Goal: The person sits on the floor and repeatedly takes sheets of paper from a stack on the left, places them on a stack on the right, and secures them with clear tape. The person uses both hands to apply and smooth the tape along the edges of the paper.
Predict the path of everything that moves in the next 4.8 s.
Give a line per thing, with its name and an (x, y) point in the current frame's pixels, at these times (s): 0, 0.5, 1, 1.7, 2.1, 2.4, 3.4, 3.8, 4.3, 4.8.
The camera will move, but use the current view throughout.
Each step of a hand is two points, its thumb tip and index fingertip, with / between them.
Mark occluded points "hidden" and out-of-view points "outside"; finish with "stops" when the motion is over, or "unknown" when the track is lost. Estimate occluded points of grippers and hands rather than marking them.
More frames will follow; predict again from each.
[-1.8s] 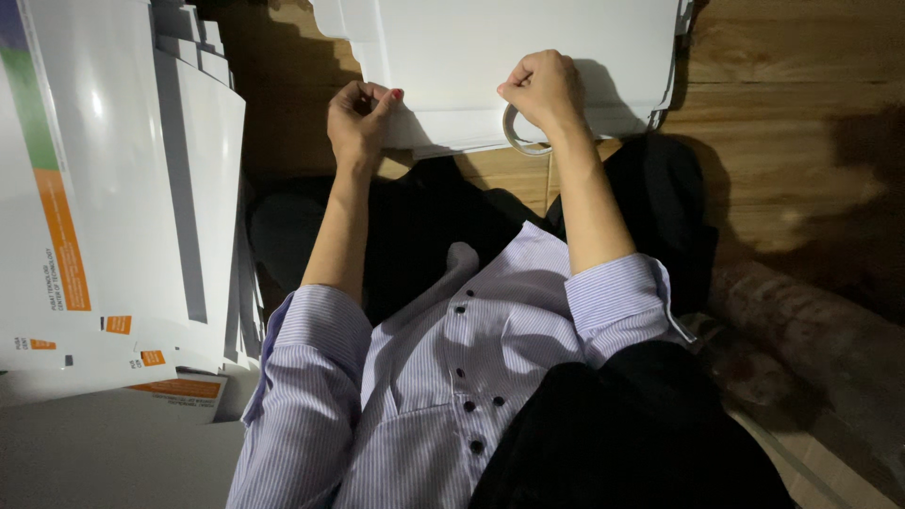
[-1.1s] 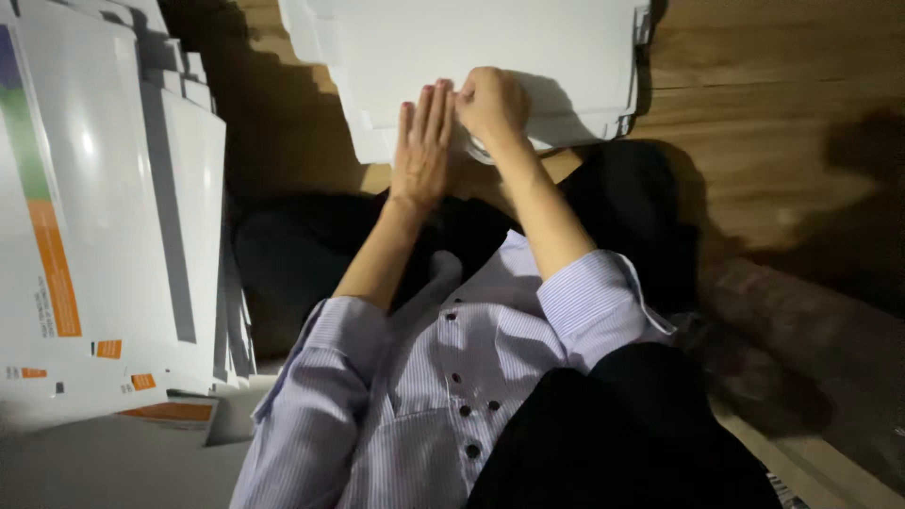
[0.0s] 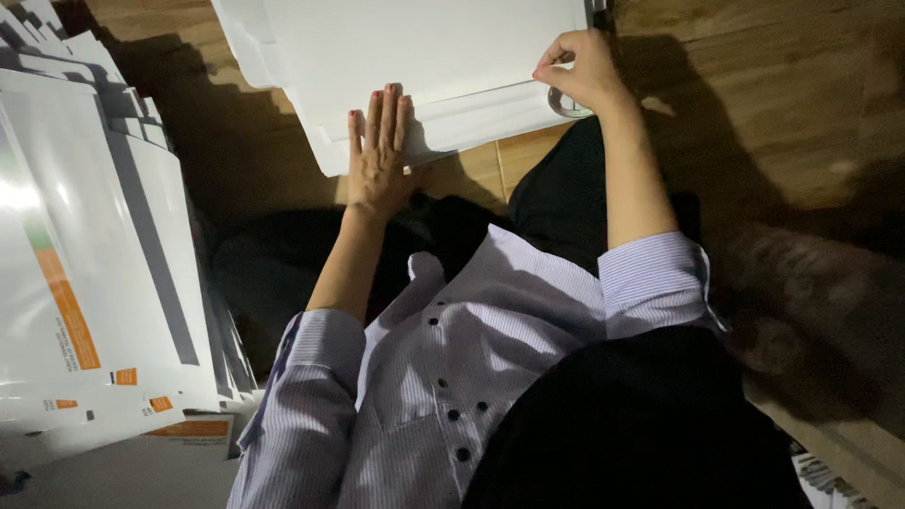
white tape roll: (568, 102) (567, 104) (565, 106) (565, 109) (565, 109) (563, 109) (525, 121) (519, 118) (547, 111) (576, 104)
left hand: (430, 167)/(402, 99) (422, 168)/(402, 99) (430, 169)/(402, 100) (429, 169)/(402, 101) (428, 169)/(402, 101) (424, 171)/(402, 101) (412, 164)/(370, 111) (465, 156)/(438, 87) (488, 154)/(485, 89) (492, 155)/(487, 89)
right hand: (536, 73)/(539, 70) (536, 76)/(540, 78) (534, 79)/(539, 79) (534, 80)/(537, 81) (535, 81)/(537, 81) (536, 78)/(539, 81) (496, 82)/(501, 86) (500, 76)/(502, 87) (501, 72)/(512, 65) (551, 71)/(548, 77)

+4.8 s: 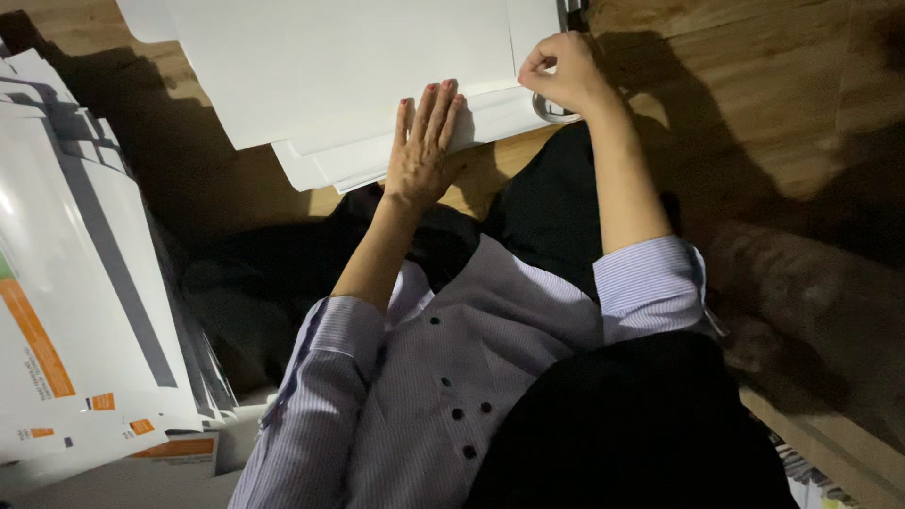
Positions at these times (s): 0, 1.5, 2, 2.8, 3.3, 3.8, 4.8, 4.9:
white tape roll: (553, 107) (547, 109) (558, 98) (577, 77) (654, 159) (556, 171) (384, 190) (365, 183)
white printed die-cut sheet: (371, 65) (371, 65) (371, 65) (371, 65) (371, 65) (254, 58) outside outside
left hand: (469, 161)/(460, 95) (471, 160)/(460, 98) (462, 147)/(462, 89) (494, 137)/(494, 85) (459, 133)/(418, 63) (193, 157)/(198, 160) outside outside
right hand: (526, 75)/(523, 80) (526, 74)/(522, 79) (528, 74)/(523, 91) (512, 77)/(516, 73) (685, 43)/(668, 51) (332, 182)/(327, 135) (358, 155)/(362, 160) (338, 161)/(341, 163)

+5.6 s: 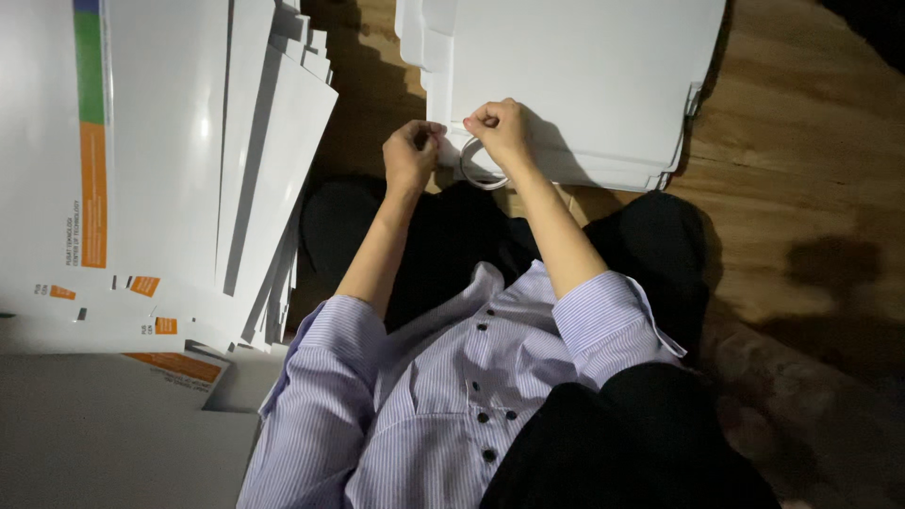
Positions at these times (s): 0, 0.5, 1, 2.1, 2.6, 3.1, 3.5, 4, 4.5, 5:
white tape roll: (484, 164) (485, 164) (483, 163) (565, 164) (585, 173) (580, 176) (580, 177) (578, 178) (572, 177) (560, 172)
left hand: (435, 141)/(442, 130) (434, 133)/(447, 127) (451, 119)/(446, 128) (458, 118)/(442, 130) (461, 118)/(449, 129) (462, 119)/(451, 129) (463, 119)/(452, 128) (465, 117)/(454, 127) (467, 123)/(450, 103) (484, 161)/(446, 116)
right hand: (465, 124)/(470, 125) (471, 122)/(474, 129) (469, 121)/(473, 128) (541, 122)/(549, 131) (568, 140)/(572, 141) stops

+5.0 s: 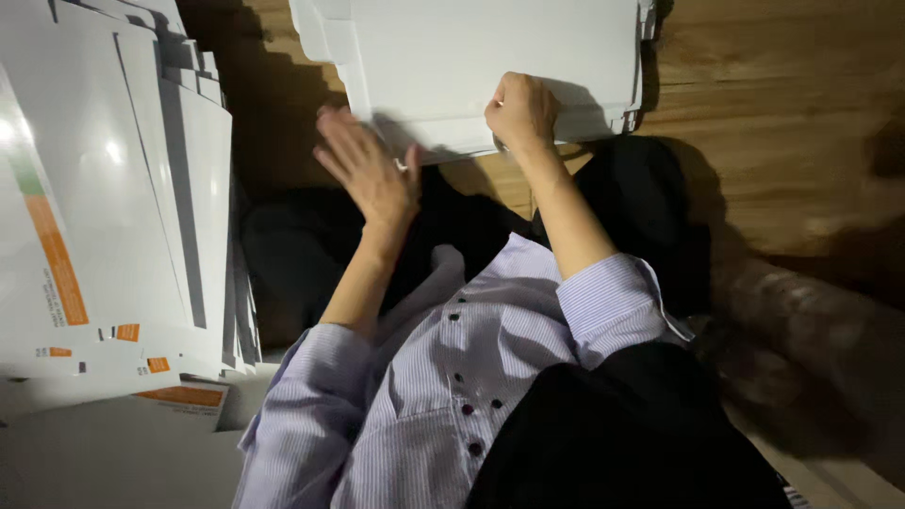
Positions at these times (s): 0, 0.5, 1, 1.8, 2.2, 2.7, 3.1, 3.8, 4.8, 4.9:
white tape roll: (501, 143) (574, 137) (655, 130) (662, 130) (654, 130) (650, 132) (649, 131) (647, 132) (717, 112) (718, 122)
left hand: (411, 151)/(355, 115) (498, 161)/(494, 96) (502, 167)/(502, 97) (502, 168)/(505, 100) (500, 168)/(503, 100) (497, 173)/(503, 100) (500, 169)/(505, 100) (554, 163)/(558, 104) (598, 137)/(621, 102) (598, 147)/(614, 102)
right hand: (504, 105)/(499, 106) (499, 97)/(521, 93) (640, 97)/(643, 104) (643, 97)/(646, 100) (637, 98)/(640, 98) (635, 99)/(637, 99) (634, 98)/(638, 98) (639, 95)/(635, 100) (655, 74)/(660, 89) (653, 64)/(675, 74)

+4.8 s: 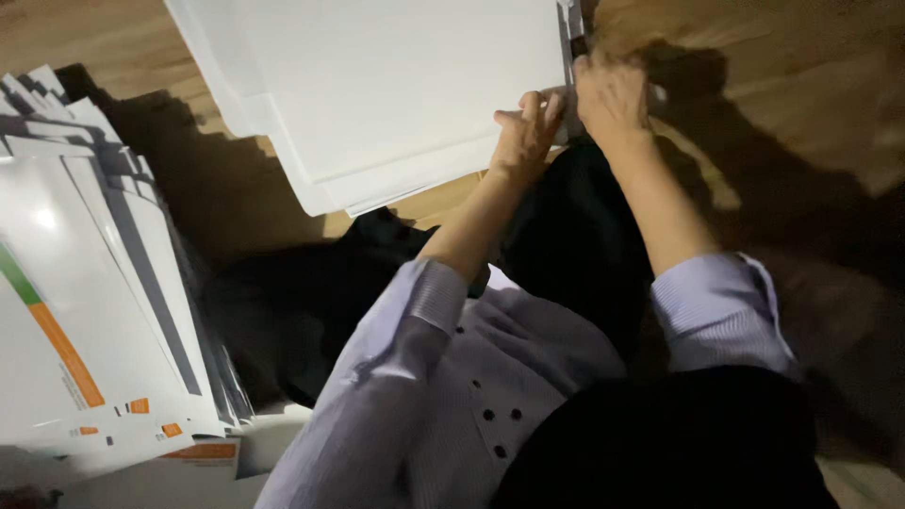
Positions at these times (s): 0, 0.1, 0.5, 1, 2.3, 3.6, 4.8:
white tape roll: (655, 96) (656, 109) (590, 121) (564, 130) (382, 210) (324, 239) (481, 441)
white printed die-cut sheet: (407, 85) (407, 85) (403, 73) (381, 62) (2, 286) (16, 339) (16, 339)
left hand: (538, 142)/(554, 103) (540, 153)/(546, 105) (342, 150)/(287, 136) (288, 147)/(280, 154) outside (302, 239)/(301, 241) (441, 460)/(440, 466)
right hand: (581, 69)/(590, 83) (574, 61)/(600, 65) (492, 87)/(532, 102) (465, 118)/(500, 113) (356, 188)/(356, 189) (314, 244)/(312, 235) (483, 476)/(474, 452)

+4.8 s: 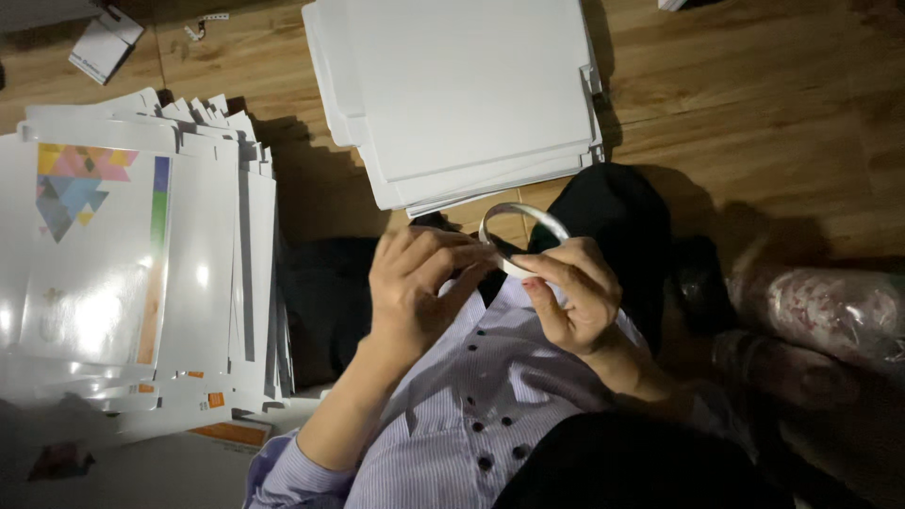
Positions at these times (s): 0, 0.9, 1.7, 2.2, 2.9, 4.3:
white tape roll: (523, 240) hidden (727, 344) hidden hidden hidden
small piece of tape: hidden hidden hidden (558, 267) (542, 246) (384, 181)
left hand: (490, 265)/(491, 252) (527, 279)/(523, 281) (442, 225)/(505, 220) (437, 276)/(545, 272) (390, 237)/(379, 213) (371, 196)/(377, 184)
right hand: (524, 277)/(517, 258) (533, 275)/(531, 280) (718, 290)/(728, 270) (557, 276)/(556, 260) (549, 247)/(550, 246) (391, 178)/(395, 177)

